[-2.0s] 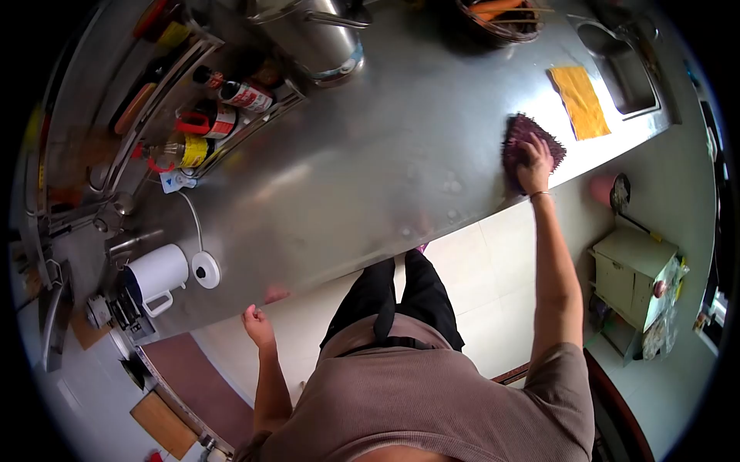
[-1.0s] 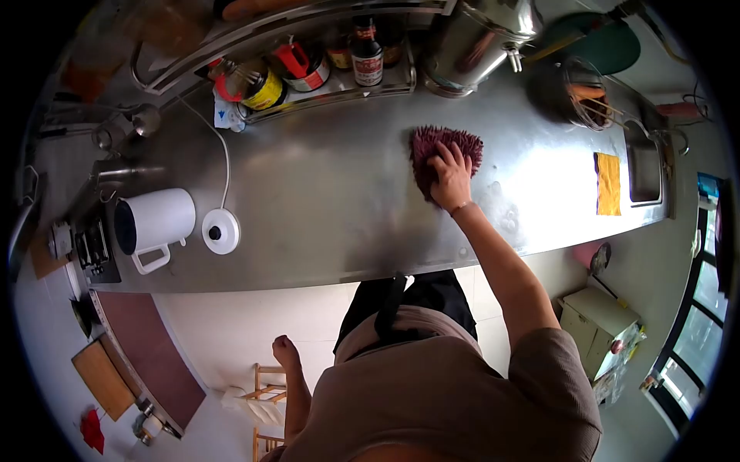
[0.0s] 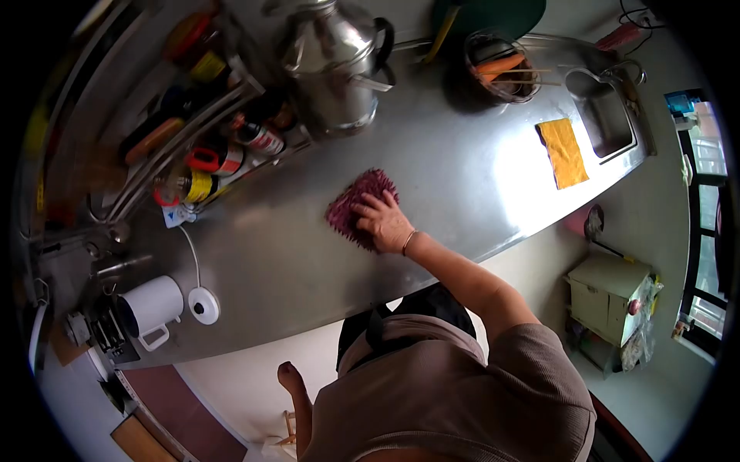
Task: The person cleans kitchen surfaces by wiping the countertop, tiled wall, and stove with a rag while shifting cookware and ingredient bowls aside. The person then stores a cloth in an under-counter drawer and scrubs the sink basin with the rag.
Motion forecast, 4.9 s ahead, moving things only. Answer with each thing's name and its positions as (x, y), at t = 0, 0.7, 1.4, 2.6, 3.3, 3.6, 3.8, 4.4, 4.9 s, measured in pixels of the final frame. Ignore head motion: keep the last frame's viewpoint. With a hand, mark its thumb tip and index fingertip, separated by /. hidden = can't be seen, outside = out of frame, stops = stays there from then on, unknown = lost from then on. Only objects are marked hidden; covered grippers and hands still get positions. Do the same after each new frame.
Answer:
maroon chenille rag: (362, 208) (414, 88) (307, 197) (499, 180) (564, 188) (582, 129) (557, 129) (553, 76) (537, 59)
yellow cloth: (562, 152) (562, 152) (562, 152) (562, 152) (585, 150) (533, 152) (496, 189) (546, 167) (557, 156)
left hand: (288, 365)/(290, 364) (372, 380)/(374, 381) (375, 406)/(379, 405) (471, 252)/(469, 248) (574, 152)/(573, 147) (525, 171)/(522, 167) (492, 203)/(488, 201) (543, 189)/(539, 188) (560, 180)/(554, 180)
right hand: (374, 235)/(359, 225) (414, 98)/(409, 88) (302, 222)/(292, 206) (505, 210)/(497, 197) (565, 203)/(565, 196) (577, 136)/(578, 128) (553, 144)/(553, 135) (551, 83)/(548, 76) (536, 66)/(532, 59)

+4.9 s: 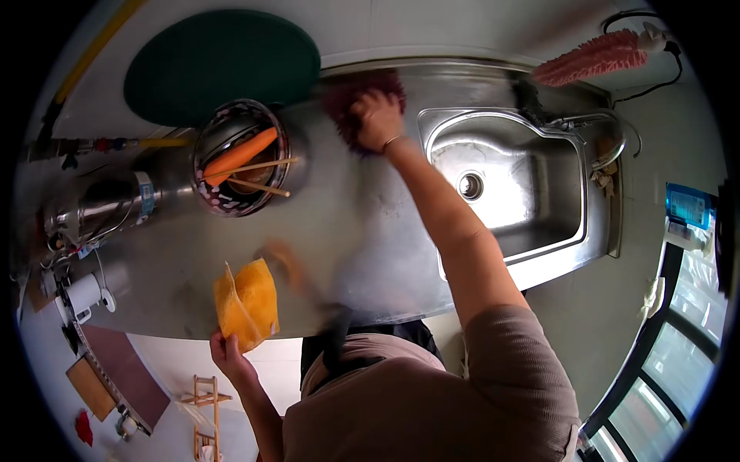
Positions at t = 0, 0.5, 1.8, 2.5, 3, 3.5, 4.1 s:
maroon chenille rag: (364, 106) (496, 89) (361, 272) (413, 293) (561, 262) (595, 195) (574, 157)
yellow cloth: (246, 304) (256, 302) (252, 327) (262, 325) (381, 310) (443, 296) (448, 298)
left hand: (230, 335)/(228, 330) (240, 326)/(239, 321) (243, 348)/(242, 343) (245, 341)/(245, 337) (354, 330)/(352, 325) (421, 318)/(420, 315) (431, 323)/(429, 318)
right hand: (356, 120)/(353, 108) (503, 86)/(505, 81) (374, 294)/(366, 287) (416, 320)/(412, 311) (551, 278)/(557, 272) (599, 197)/(601, 192) (576, 156)/(572, 148)

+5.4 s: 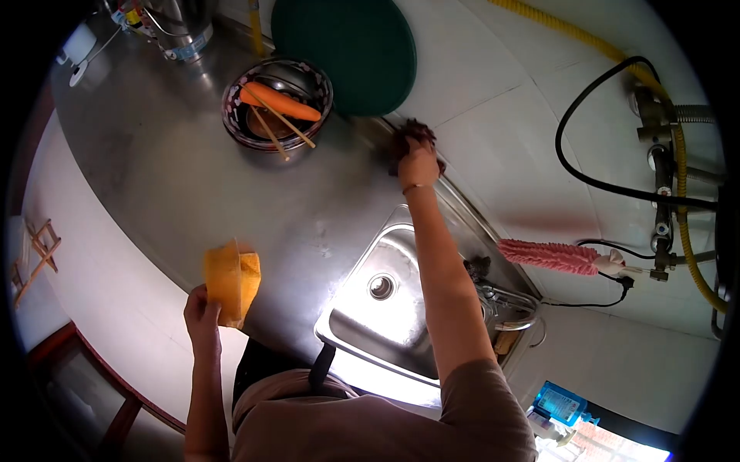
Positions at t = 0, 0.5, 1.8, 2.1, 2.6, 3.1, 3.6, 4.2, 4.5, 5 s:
maroon chenille rag: (414, 146) (422, 167) (562, 179) (453, 206) (495, 225) (429, 180) (389, 196) (390, 204) stops
yellow cloth: (232, 283) (233, 274) (258, 256) (255, 262) (238, 258) (198, 244) (194, 260) (226, 351) (213, 357) (118, 317)
left hand: (215, 299)/(214, 291) (211, 284)/(211, 277) (239, 262)/(238, 257) (235, 269)/(234, 263) (214, 266)/(214, 260) (179, 259)/(177, 250) (184, 276)/(181, 270) (240, 383)/(233, 378) (196, 367)/(192, 353) (105, 320)/(113, 310)
right hand: (409, 151)/(409, 134) (428, 171)/(428, 153) (568, 187)/(579, 173) (464, 207)/(464, 197) (499, 230)/(504, 228) (428, 183)/(430, 167) (370, 237)/(373, 208) (249, 357)/(240, 349) (222, 375)/(218, 377) (130, 324)/(136, 306)

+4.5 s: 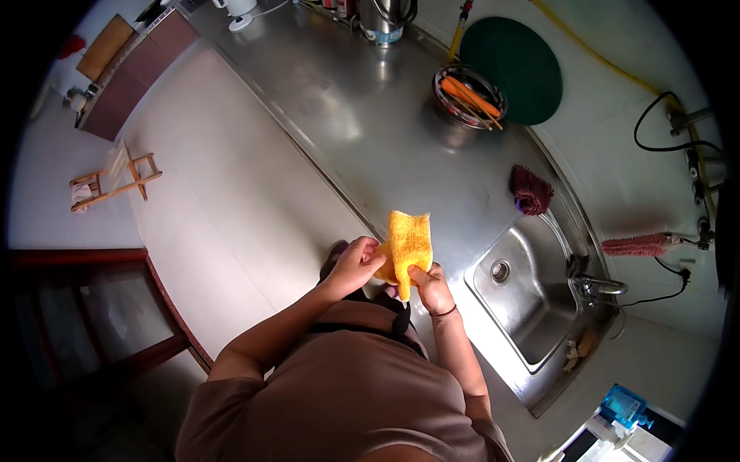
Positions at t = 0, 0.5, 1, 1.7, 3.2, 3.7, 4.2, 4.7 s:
yellow cloth: (407, 248) (274, 212) (221, 234) (226, 197) (334, 196) hidden hidden hidden
dish rack drawer: hidden (300, 165) (313, 163) (325, 176) (291, 209) (297, 206) (310, 197) hidden
left hand: (383, 255)/(378, 246) (255, 210)/(267, 206) (215, 233)/(223, 231) (213, 196)/(225, 192) (335, 171)/(342, 175) (322, 171)/(325, 172) (285, 204)/(290, 206) (299, 207)/(303, 207)
right hand: (410, 266)/(402, 269) (297, 216)/(303, 208) (362, 196)/(359, 190) (364, 205)/(367, 201) (313, 249)/(305, 248) (316, 245)/(312, 245) (326, 227)/(319, 225) (454, 205)/(468, 195)

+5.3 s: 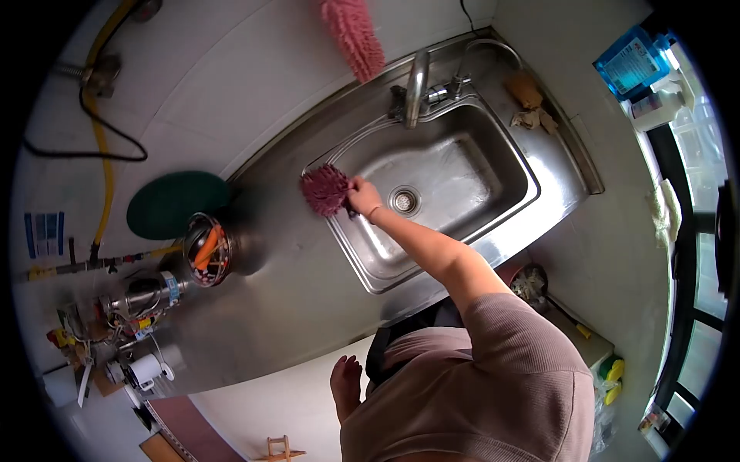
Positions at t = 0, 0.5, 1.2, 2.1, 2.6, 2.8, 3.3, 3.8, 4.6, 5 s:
maroon chenille rag: (326, 189) (421, 180) (420, 194) (420, 194) (420, 194) (420, 194) (421, 184) (452, 129) (461, 134) (457, 128)
left hand: (340, 364)/(345, 357) (343, 313)/(348, 307) (586, 70)/(599, 80) unknown
right hand: (350, 189)/(350, 188) (420, 204)/(416, 191) unknown

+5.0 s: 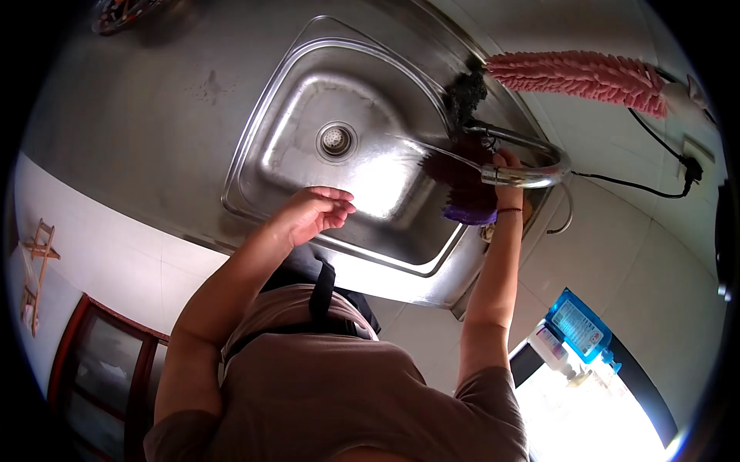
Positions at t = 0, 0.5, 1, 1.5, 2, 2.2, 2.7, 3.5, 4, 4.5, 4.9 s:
maroon chenille rag: (462, 179) (424, 178) (381, 158) (329, 191) (348, 180) (339, 186) (352, 177) (347, 181) stops
left hand: (336, 207)/(349, 199) (344, 188)/(355, 179) (363, 148)/(373, 142) (358, 157)/(367, 155) (340, 168)/(355, 172) (342, 176)/(359, 180) (339, 181)/(333, 190) (611, 363)/(604, 369) (619, 365)/(615, 365) (518, 327)/(523, 325) (351, 200)/(359, 191)
right hand: (495, 156)/(498, 148) (434, 164)/(444, 157) (383, 155)/(382, 146) (343, 189)/(343, 169) (352, 177)/(352, 152) (339, 190)/(332, 181) (370, 229)/(365, 218) (581, 396)/(598, 399) (602, 387)/(615, 379) (553, 338)/(569, 332) (424, 184)/(429, 174)

